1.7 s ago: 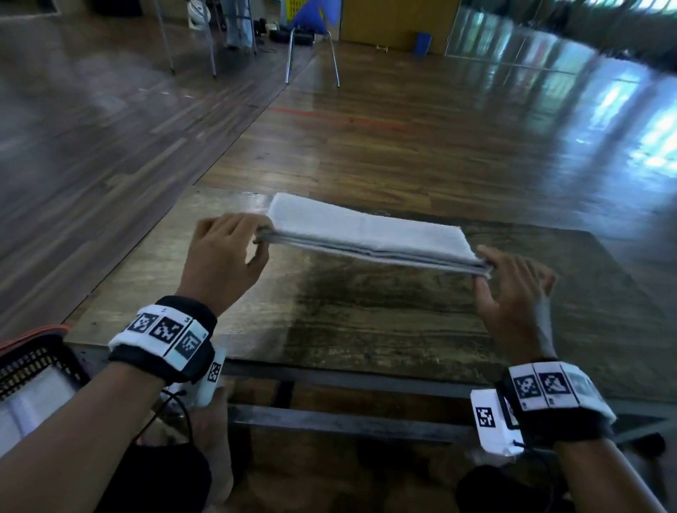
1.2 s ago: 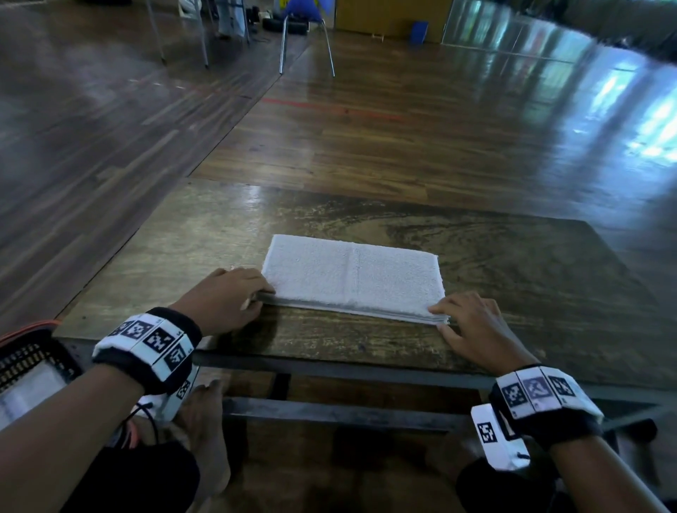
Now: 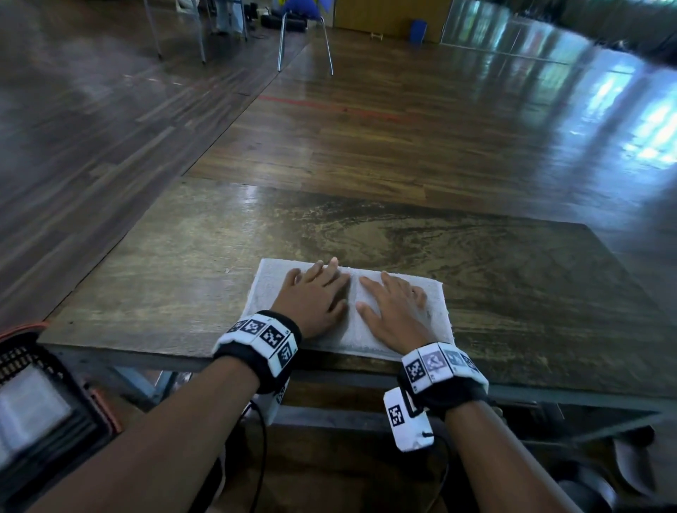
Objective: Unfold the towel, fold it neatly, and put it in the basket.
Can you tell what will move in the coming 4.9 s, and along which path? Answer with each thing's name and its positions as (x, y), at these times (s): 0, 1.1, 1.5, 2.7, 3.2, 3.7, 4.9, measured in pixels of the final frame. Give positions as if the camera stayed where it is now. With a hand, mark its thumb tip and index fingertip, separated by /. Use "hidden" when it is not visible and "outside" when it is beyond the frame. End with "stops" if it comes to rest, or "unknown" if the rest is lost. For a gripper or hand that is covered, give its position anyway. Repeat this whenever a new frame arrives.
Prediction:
white towel with checkered and lavender stripe: (350, 307) (353, 312) (341, 308) (313, 298) (327, 311) (328, 312) (350, 342)
left hand: (345, 298)/(348, 271) (276, 314)/(267, 277) (253, 322)/(234, 334) (320, 329)/(323, 315) (351, 371)/(359, 356) (351, 366)/(357, 357) (327, 309)/(304, 321)
right hand: (358, 300)/(362, 276) (407, 320)/(424, 289) (300, 264)/(308, 257) (352, 247)/(345, 249) (377, 288)/(379, 280) (379, 291)/(384, 288) (389, 351)/(395, 348)

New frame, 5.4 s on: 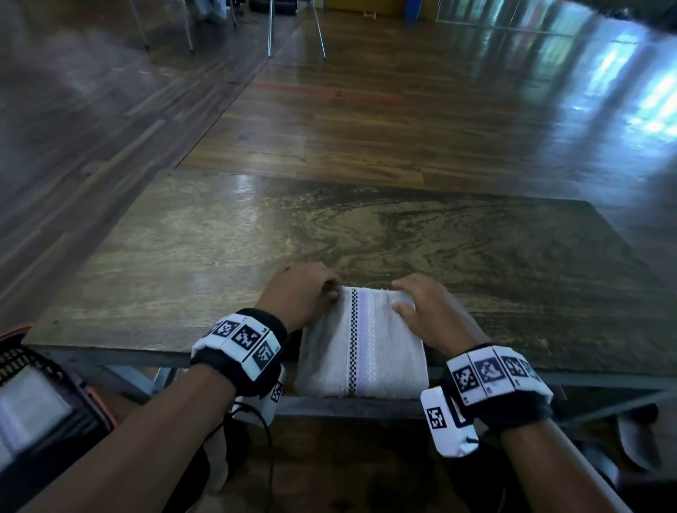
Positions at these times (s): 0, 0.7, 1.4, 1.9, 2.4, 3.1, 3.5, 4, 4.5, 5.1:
white towel with checkered and lavender stripe: (363, 342) (364, 343) (368, 339) (366, 336) (362, 337) (362, 329) (356, 392) outside hidden outside
left hand: (337, 289)/(341, 284) (330, 283)/(336, 286) (357, 318)/(348, 289) (350, 299)/(343, 265) (311, 284)/(290, 294) (326, 298)/(315, 305) (314, 377)/(316, 367) outside/(104, 468) unknown
right hand: (394, 302)/(391, 281) (403, 294)/(400, 295) (376, 316)/(392, 294) (378, 308)/(400, 274) (421, 292)/(430, 327) (396, 312)/(403, 315) (414, 399)/(401, 382) (423, 508)/(377, 374) unknown

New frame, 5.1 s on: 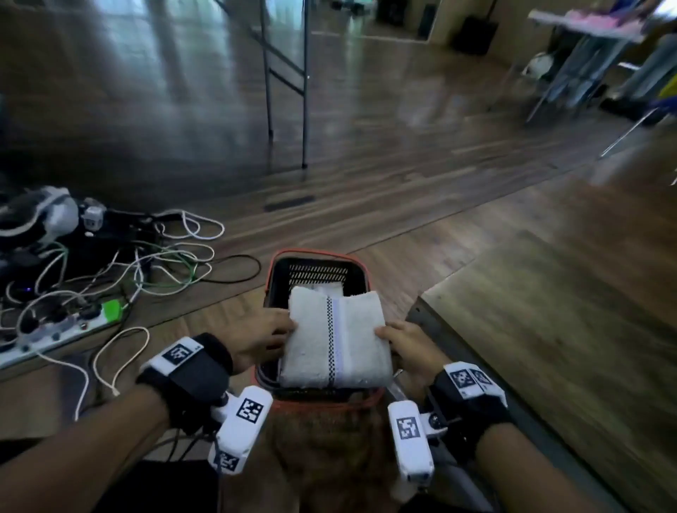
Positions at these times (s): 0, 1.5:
white towel with checkered and lavender stripe: (335, 338) (316, 300)
left hand: (297, 330)/(296, 322) (306, 291)/(300, 278)
right hand: (373, 331)/(367, 331) (325, 291)/(332, 276)

